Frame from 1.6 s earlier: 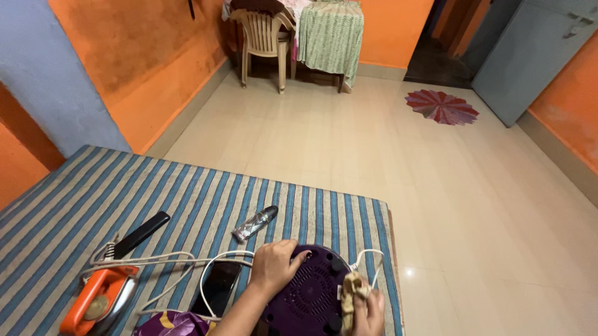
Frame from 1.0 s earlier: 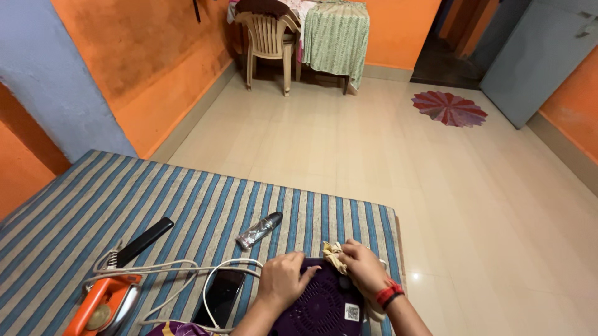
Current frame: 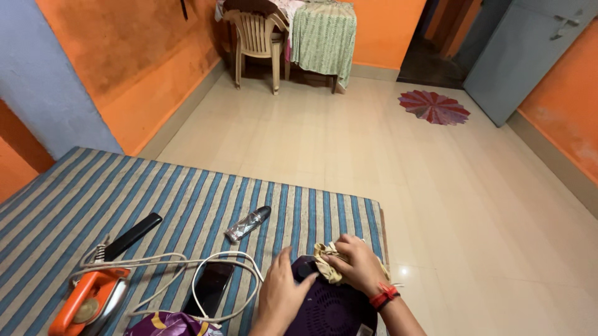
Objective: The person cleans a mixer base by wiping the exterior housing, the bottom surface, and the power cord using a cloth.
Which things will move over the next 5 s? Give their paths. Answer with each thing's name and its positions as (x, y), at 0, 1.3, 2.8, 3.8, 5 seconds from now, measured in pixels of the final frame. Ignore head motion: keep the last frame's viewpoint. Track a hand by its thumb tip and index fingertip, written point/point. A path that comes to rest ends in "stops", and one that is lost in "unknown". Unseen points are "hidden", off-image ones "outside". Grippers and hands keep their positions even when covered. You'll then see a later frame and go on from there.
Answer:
white and purple mixer base: (329, 303) (339, 301) (333, 301) (334, 310) (346, 308)
pale yellow cloth: (329, 261) (344, 265) (346, 265) (347, 270) (382, 293)
left hand: (315, 275)/(286, 245) (326, 279)/(304, 241) (322, 272)/(315, 257) (314, 283)/(287, 254) (328, 267)/(322, 262)
right hand: (324, 256)/(339, 259) (347, 262)/(350, 257) (349, 262)/(358, 258) (345, 280)/(356, 265) (385, 292)/(381, 282)

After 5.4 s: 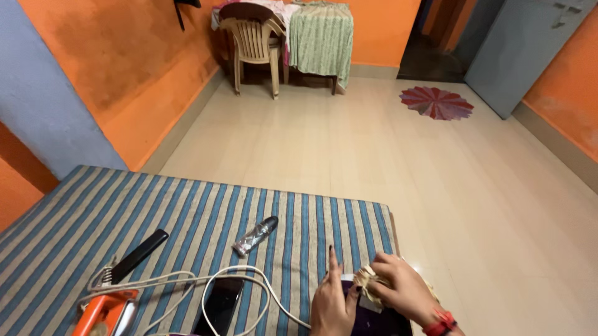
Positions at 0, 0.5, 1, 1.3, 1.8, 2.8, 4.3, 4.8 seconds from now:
white and purple mixer base: (366, 315) (374, 323) (376, 317) (351, 314) (332, 319) (324, 330) (319, 315) outside
pale yellow cloth: (370, 280) (366, 273) (414, 301) (392, 318) outside (360, 311) (336, 294) (358, 311)
left hand: (355, 279)/(326, 248) (374, 284)/(342, 245) (372, 266)/(346, 248) (337, 266)/(332, 264) (280, 280)/(291, 280) (271, 291)/(277, 292) (302, 321)/(282, 301) outside/(281, 310)
right hand: (370, 283)/(376, 278) (368, 281)/(372, 269) (421, 305)/(416, 300) (400, 325)/(396, 312) outside/(308, 320) (360, 317)/(361, 306) (340, 296)/(343, 279) (338, 306)/(342, 297)

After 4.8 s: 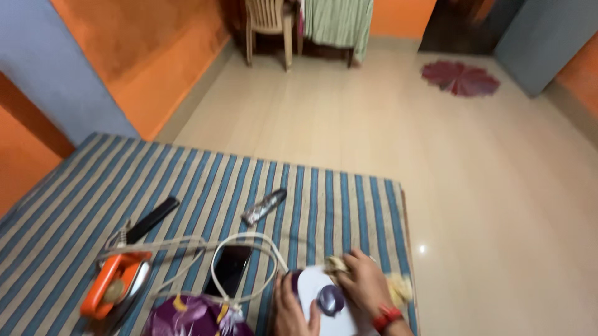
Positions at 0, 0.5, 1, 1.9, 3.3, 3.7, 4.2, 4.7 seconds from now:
white and purple mixer base: (327, 303) (334, 304) (329, 301) (328, 288) (314, 260) (322, 244) (319, 244) (322, 250)
pale yellow cloth: (360, 278) (334, 258) (351, 258) (341, 315) (332, 229) (334, 261) (326, 236) (336, 274)
left hand: (312, 302)/(284, 276) (312, 301)/(272, 272) (306, 293)/(282, 268) (295, 269)/(280, 250) (279, 227)/(272, 218) (285, 218)/(280, 207) (268, 227)/(266, 222) (274, 228)/(275, 221)
right hand: (340, 273)/(345, 265) (298, 273)/(295, 261) (354, 260)/(354, 255) (305, 330)/(298, 305) (334, 225)/(335, 212) (306, 261)/(301, 242) (280, 217)/(276, 216) (301, 267)/(298, 255)

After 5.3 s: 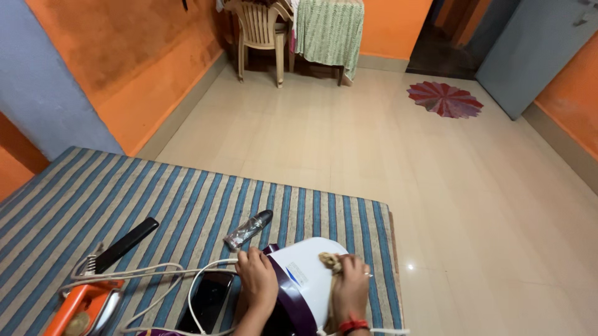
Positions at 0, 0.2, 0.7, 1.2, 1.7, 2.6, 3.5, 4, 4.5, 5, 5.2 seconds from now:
white and purple mixer base: (304, 285) (302, 281) (319, 278) (309, 280) (325, 290) (327, 279) (326, 282) (328, 285) (318, 280) (331, 280) (330, 281)
pale yellow cloth: (333, 271) (344, 265) (327, 295) (343, 258) (334, 322) (332, 254) (344, 295) (327, 278) (330, 235) (345, 274) (343, 271)
left hand: (263, 253)/(260, 255) (262, 258)/(259, 259) (278, 253)/(276, 252) (271, 255)/(269, 254) (276, 260)/(275, 261) (266, 259)/(265, 250) (265, 257)/(270, 252) (270, 262)/(275, 260) (269, 259)/(273, 258) (265, 263)/(265, 259) (263, 262)/(259, 257)
right hand: (340, 268)/(337, 260) (353, 259)/(350, 251) (307, 291)/(301, 277) (348, 242)/(348, 238) (309, 326)/(298, 314) (270, 249)/(276, 246) outside/(292, 334) (293, 286)/(289, 272) (337, 233)/(336, 229) (292, 273)/(291, 264) (285, 275)/(285, 268)

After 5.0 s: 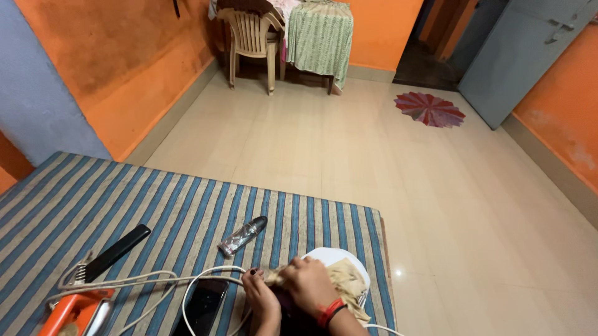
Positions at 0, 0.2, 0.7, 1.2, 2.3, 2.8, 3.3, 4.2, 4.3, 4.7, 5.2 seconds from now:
white and purple mixer base: (322, 289) (322, 290) (314, 292) (318, 289) (323, 287) (324, 292) (319, 320) (319, 318) (319, 319) (323, 320) (327, 334)
pale yellow cloth: (338, 283) (335, 280) (335, 255) (346, 265) (364, 279) (368, 311) (344, 294) (355, 293) (357, 296) (369, 306) (337, 280)
left hand: (256, 274)/(256, 269) (254, 273)/(249, 267) (298, 285)/(273, 259) (292, 273)/(278, 259) (297, 272)/(281, 259) (290, 285)/(276, 271) (294, 285)/(283, 269) (295, 287)/(293, 273) (295, 288)/(293, 274) (294, 287)/(296, 277) (287, 289)/(282, 270)
right hand: (284, 283)/(283, 274) (277, 286)/(277, 279) (312, 245)/(311, 242) (337, 264)/(340, 258) (370, 258)/(376, 253) (380, 285)/(376, 284) (353, 309)/(351, 289) (354, 273)/(354, 267) (360, 272)/(361, 265) (366, 281)/(374, 275) (283, 267)/(287, 267)

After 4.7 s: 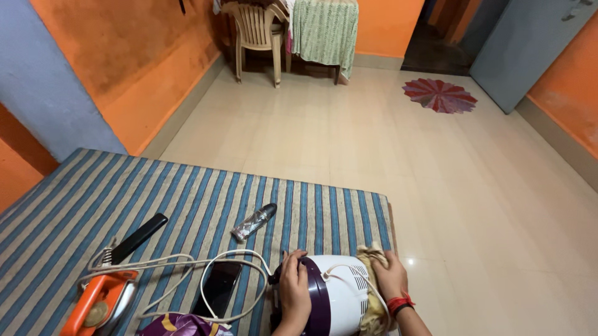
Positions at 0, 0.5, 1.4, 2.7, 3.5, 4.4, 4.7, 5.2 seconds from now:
white and purple mixer base: (329, 295) (332, 307) (335, 301) (341, 283) (330, 281) (328, 288) (329, 284) (333, 286)
pale yellow cloth: (374, 285) (342, 260) (331, 289) (360, 321) (341, 280) (337, 260) (335, 266) (341, 293)
left hand: (301, 266)/(303, 256) (295, 266)/(289, 250) (296, 264)/(289, 254) (297, 241)/(300, 237) (320, 241)/(319, 242) (313, 241)/(317, 240) stops
right hand: (370, 261)/(378, 256) (291, 249)/(295, 248) (314, 303)/(318, 278) (348, 317)/(355, 306) (352, 296)/(349, 273) (346, 276)/(344, 258) (343, 275)/(338, 260) (345, 308)/(344, 290)

